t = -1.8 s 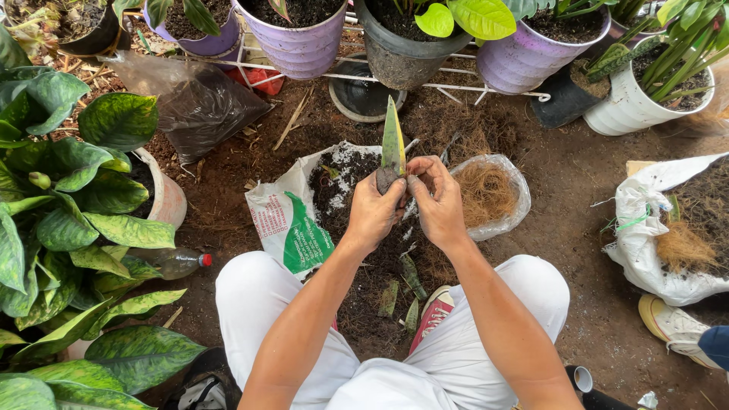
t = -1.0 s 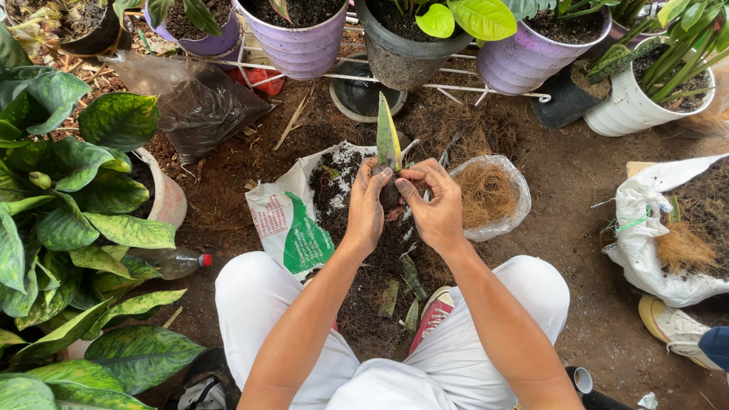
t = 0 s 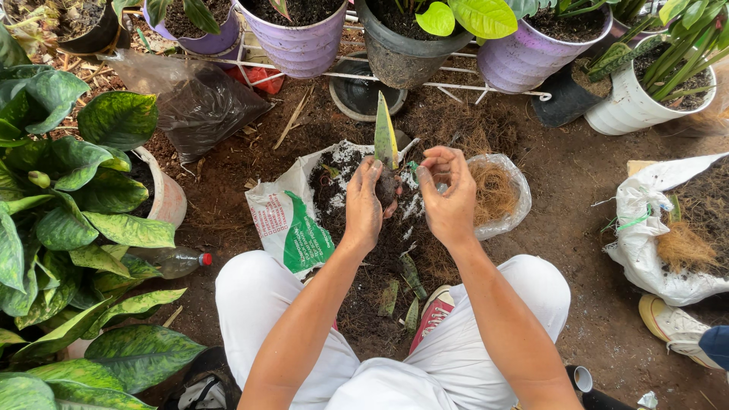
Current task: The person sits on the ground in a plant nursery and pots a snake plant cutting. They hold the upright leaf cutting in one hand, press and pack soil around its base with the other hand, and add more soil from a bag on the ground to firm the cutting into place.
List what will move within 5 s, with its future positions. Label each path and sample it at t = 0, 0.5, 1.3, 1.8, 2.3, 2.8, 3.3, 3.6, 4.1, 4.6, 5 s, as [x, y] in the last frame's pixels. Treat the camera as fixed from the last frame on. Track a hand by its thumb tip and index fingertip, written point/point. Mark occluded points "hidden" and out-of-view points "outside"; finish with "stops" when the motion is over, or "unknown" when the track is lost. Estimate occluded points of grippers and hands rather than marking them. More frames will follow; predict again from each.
snake plant cutting with soil ball: [385, 151] [404, 161] [413, 199] [424, 199] [409, 192] [414, 186] [415, 181] [415, 180] [407, 174] stops
left hand: [378, 163]/[389, 163] [389, 176]/[405, 177] [380, 211]/[396, 200] [397, 237]/[396, 248] [390, 246]/[382, 265] [382, 246]/[378, 249] [382, 247]/[382, 247] [382, 244]/[381, 243] [382, 232]/[376, 237] [387, 235]/[384, 242] [388, 235]/[383, 241]
right hand: [418, 168]/[425, 159] [413, 182]/[401, 174] [397, 210]/[387, 185] [413, 192]/[402, 201] [389, 204]/[379, 184] [394, 200]/[380, 178] [396, 196]/[378, 190] [401, 194]/[394, 207] [389, 189]/[378, 186] [395, 182]/[388, 197] [391, 182]/[382, 198]

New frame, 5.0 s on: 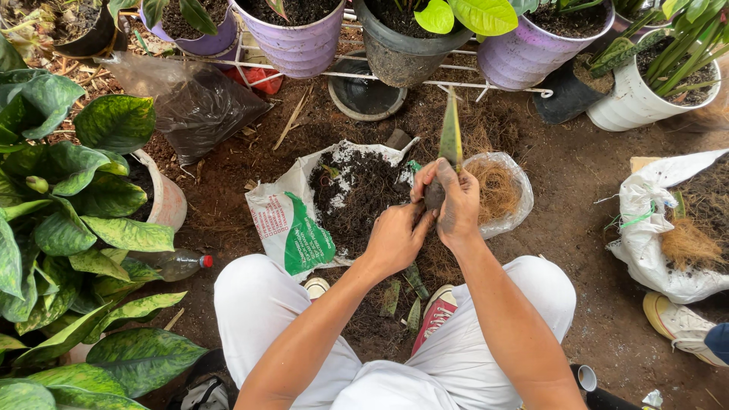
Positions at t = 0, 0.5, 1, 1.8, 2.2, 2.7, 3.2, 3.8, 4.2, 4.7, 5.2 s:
snake plant cutting with soil ball: [450, 154] [448, 153] [446, 151] [471, 157] [476, 160] [471, 160] [472, 160] [469, 163] [480, 161] [481, 158] [462, 160]
left hand: [433, 214]/[426, 221] [435, 215]/[430, 219] [435, 212]/[424, 221] [436, 220]/[432, 223] [441, 215]/[432, 222] [433, 212]/[431, 216] [432, 213]/[426, 224] [428, 210]/[416, 220] [432, 205]/[430, 228] [431, 217]/[439, 229] [440, 217]/[415, 224]
right hand: [442, 162]/[431, 178] [441, 159]/[430, 146] [436, 163]/[424, 160] [463, 160]/[456, 187] [468, 147]/[468, 182] [457, 148]/[457, 183] [459, 154]/[458, 176] [450, 154]/[447, 180] [463, 149]/[455, 174] [466, 146]/[458, 168] [455, 148]/[454, 171]

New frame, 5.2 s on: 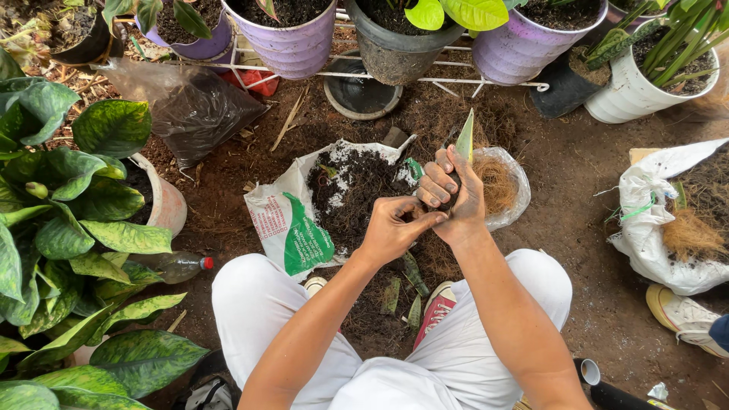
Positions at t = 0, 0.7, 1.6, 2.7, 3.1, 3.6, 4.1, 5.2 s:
snake plant cutting with soil ball: [462, 159] [454, 160] [454, 166] [416, 172] [400, 171] [366, 160] [359, 161] [359, 161]
left hand: [442, 217]/[417, 225] [435, 219]/[416, 227] [428, 216]/[415, 225] [368, 180]/[389, 183] [387, 179]/[409, 178] [370, 163]/[382, 172] [367, 161]/[377, 174] [356, 154]/[367, 177]
right hand: [455, 147]/[455, 171] [448, 151]/[446, 176] [443, 158]/[440, 180] [398, 185]/[398, 198] [397, 184]/[395, 180] [387, 187]/[382, 171] [373, 206]/[373, 169] [369, 221]/[371, 173]

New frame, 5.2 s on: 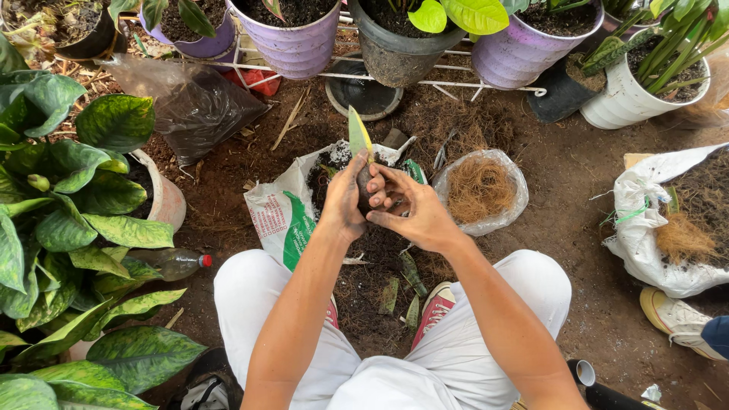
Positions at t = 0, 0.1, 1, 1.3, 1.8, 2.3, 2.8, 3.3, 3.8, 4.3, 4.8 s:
left hand: [360, 150]/[370, 174] [360, 152]/[370, 176] [365, 160]/[374, 180] [364, 165]/[372, 186] [366, 164]/[377, 184] [364, 164]/[374, 184] [357, 155]/[373, 168] [360, 165]/[375, 180] [366, 153]/[373, 169] [372, 155]/[381, 171] [373, 154]/[381, 171]
right hand: [371, 218]/[375, 169] [373, 216]/[376, 168] [379, 219]/[377, 170] [377, 219]/[377, 171] [382, 219]/[379, 173] [379, 220]/[376, 176] [374, 215]/[376, 170] [371, 218]/[373, 182] [371, 211]/[373, 176] [371, 213]/[373, 178] [376, 203]/[373, 176]

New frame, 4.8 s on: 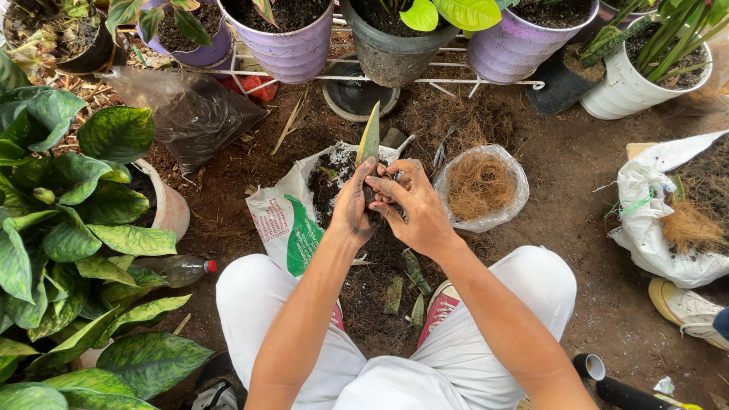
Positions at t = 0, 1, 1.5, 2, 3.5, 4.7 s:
left hand: [369, 160]/[378, 175] [378, 165]/[395, 176] [377, 162]/[391, 171] [373, 160]/[388, 170] [378, 150]/[402, 153] [372, 148]/[390, 160]
right hand: [374, 207]/[369, 182] [389, 212]/[381, 185] [394, 208]/[383, 178] [386, 204]/[378, 176] [386, 203]/[395, 161] [381, 200]/[382, 156]

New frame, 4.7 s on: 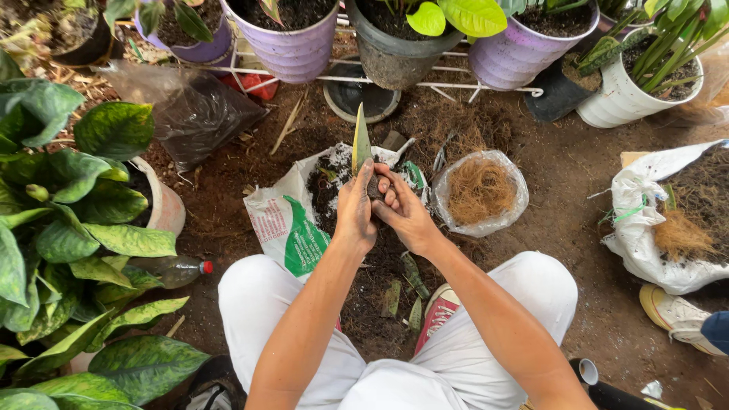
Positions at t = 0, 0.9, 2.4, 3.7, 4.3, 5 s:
snake plant cutting with soil ball: [363, 157] [301, 180] [316, 171] [363, 168] [378, 170] [377, 172]
small clump of dark soil: hidden hidden [384, 215] [392, 197] [404, 198] [395, 202]
left hand: [365, 161]/[381, 171] [293, 183]/[313, 178] [304, 174]/[328, 172] [352, 176]/[375, 174] [366, 180]/[392, 177] [364, 180]/[391, 180]
right hand: [373, 208]/[374, 168] [378, 220]/[382, 194] [374, 212]/[384, 201] [388, 199]/[384, 187] [403, 210]/[402, 190] [389, 211]/[395, 197]

